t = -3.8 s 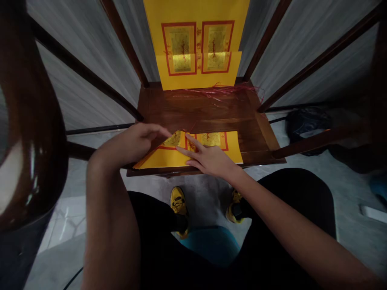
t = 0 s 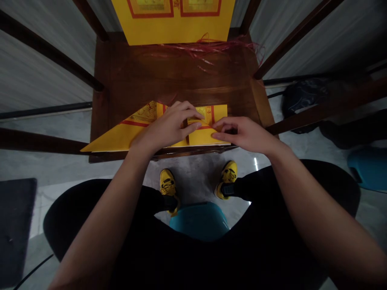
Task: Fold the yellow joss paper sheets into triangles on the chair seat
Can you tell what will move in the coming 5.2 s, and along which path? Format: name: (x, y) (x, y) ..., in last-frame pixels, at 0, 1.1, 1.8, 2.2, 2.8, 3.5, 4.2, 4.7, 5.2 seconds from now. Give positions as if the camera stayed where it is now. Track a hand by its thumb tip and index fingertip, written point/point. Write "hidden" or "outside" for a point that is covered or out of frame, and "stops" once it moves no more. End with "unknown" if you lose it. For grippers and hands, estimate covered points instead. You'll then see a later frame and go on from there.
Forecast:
left hand: (203, 126)/(205, 123) (203, 130)/(206, 126) (205, 145)/(209, 124) (203, 142)/(210, 124) (203, 143)/(210, 125) (201, 141)/(211, 123) (208, 133)/(214, 133) (205, 132)/(213, 129) (205, 131)/(215, 123)
right hand: (211, 138)/(210, 134) (208, 141)/(209, 133) (215, 138)/(211, 131) (215, 140)/(210, 130) (217, 138)/(210, 132) (220, 141)/(213, 129) (209, 147)/(216, 103) (250, 122)/(243, 92) (196, 165)/(208, 131)

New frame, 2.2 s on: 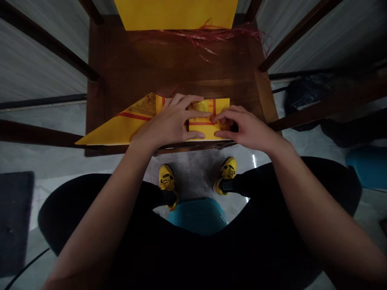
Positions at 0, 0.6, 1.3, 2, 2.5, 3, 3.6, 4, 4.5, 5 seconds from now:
partly folded yellow joss paper stack: (163, 122) (164, 121) (164, 121) (169, 121) (169, 123) (170, 123) (171, 122) (173, 124) (170, 123) (169, 123)
left hand: (203, 137)/(211, 119) (203, 138)/(211, 120) (201, 136)/(211, 118) (209, 128)/(215, 128) (206, 127)/(214, 125) (205, 126)/(216, 118) (204, 128)/(208, 106) (206, 125)/(203, 99) (211, 128)/(204, 100) (205, 129)/(199, 100)
right hand: (216, 135)/(211, 125) (218, 133)/(211, 127) (221, 137)/(214, 125) (210, 143)/(218, 97) (254, 117)/(248, 85) (195, 161)/(209, 126) (210, 157)/(213, 127) (256, 144)/(230, 137) (218, 130)/(219, 131) (208, 107)/(213, 121)

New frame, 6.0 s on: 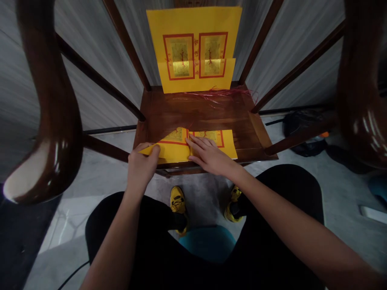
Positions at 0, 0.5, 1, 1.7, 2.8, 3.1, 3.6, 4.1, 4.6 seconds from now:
partly folded yellow joss paper stack: (189, 147) (194, 145) (193, 145) (199, 144) (197, 143) stops
left hand: (157, 147)/(158, 148) (167, 149)/(170, 156) (184, 136)/(184, 133) (209, 136)/(206, 124) (206, 144)/(211, 123) (207, 143)/(213, 129) (206, 142)/(216, 130) (209, 140)/(216, 128) (212, 138)/(214, 128)
right hand: (189, 158)/(186, 139) (192, 159)/(190, 135) (187, 165)/(186, 142) (213, 139)/(208, 140) (236, 140)/(245, 122) (237, 144)/(224, 137) (234, 147)/(228, 126) (228, 144)/(219, 130) (231, 146)/(221, 143)

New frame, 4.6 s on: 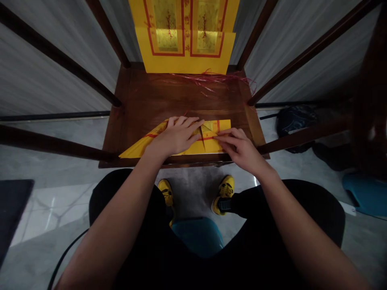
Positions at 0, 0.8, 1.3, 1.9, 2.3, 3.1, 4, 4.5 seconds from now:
left hand: (200, 133)/(204, 121) (204, 141)/(204, 124) (205, 145)/(205, 125) (206, 144)/(205, 124) (205, 145)/(207, 125) (204, 143)/(203, 124) (206, 147)/(209, 130) (184, 126)/(189, 135)
right hand: (220, 143)/(210, 138) (218, 142)/(209, 135) (218, 143)/(208, 135) (225, 149)/(223, 144) (234, 155)/(223, 140) (202, 163)/(208, 133) (218, 146)/(223, 142) (204, 138)/(203, 143)

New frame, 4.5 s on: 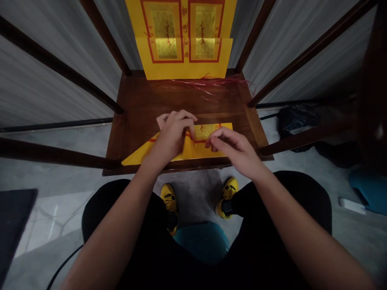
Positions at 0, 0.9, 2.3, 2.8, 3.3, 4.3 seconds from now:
left hand: (186, 131)/(192, 139) (205, 139)/(220, 143) (198, 135)/(211, 135) (209, 143)/(211, 138) (207, 142)/(211, 137) (213, 154)/(216, 142)
right hand: (208, 143)/(206, 147) (188, 162)/(180, 156) (218, 149)/(211, 135) (219, 150)/(221, 147) (220, 150)/(224, 149) (219, 153)/(224, 149)

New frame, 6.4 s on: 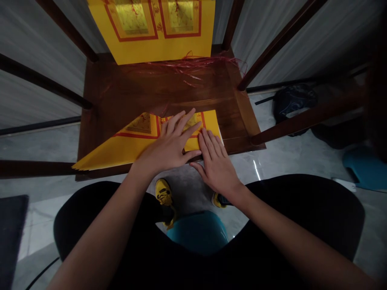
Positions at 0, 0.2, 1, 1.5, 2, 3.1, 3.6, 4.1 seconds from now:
left hand: (200, 152)/(205, 123) (196, 151)/(205, 127) (186, 143)/(204, 123) (177, 135)/(196, 123) (184, 134)/(198, 125) (202, 144)/(206, 124) (202, 143)/(205, 123) (192, 140)/(200, 135)
right hand: (190, 163)/(199, 131) (189, 162)/(198, 132) (207, 139)/(203, 133) (194, 152)/(190, 130) (197, 147)/(190, 131) (216, 155)/(218, 127) (212, 138)/(216, 141) (204, 135)/(216, 148)

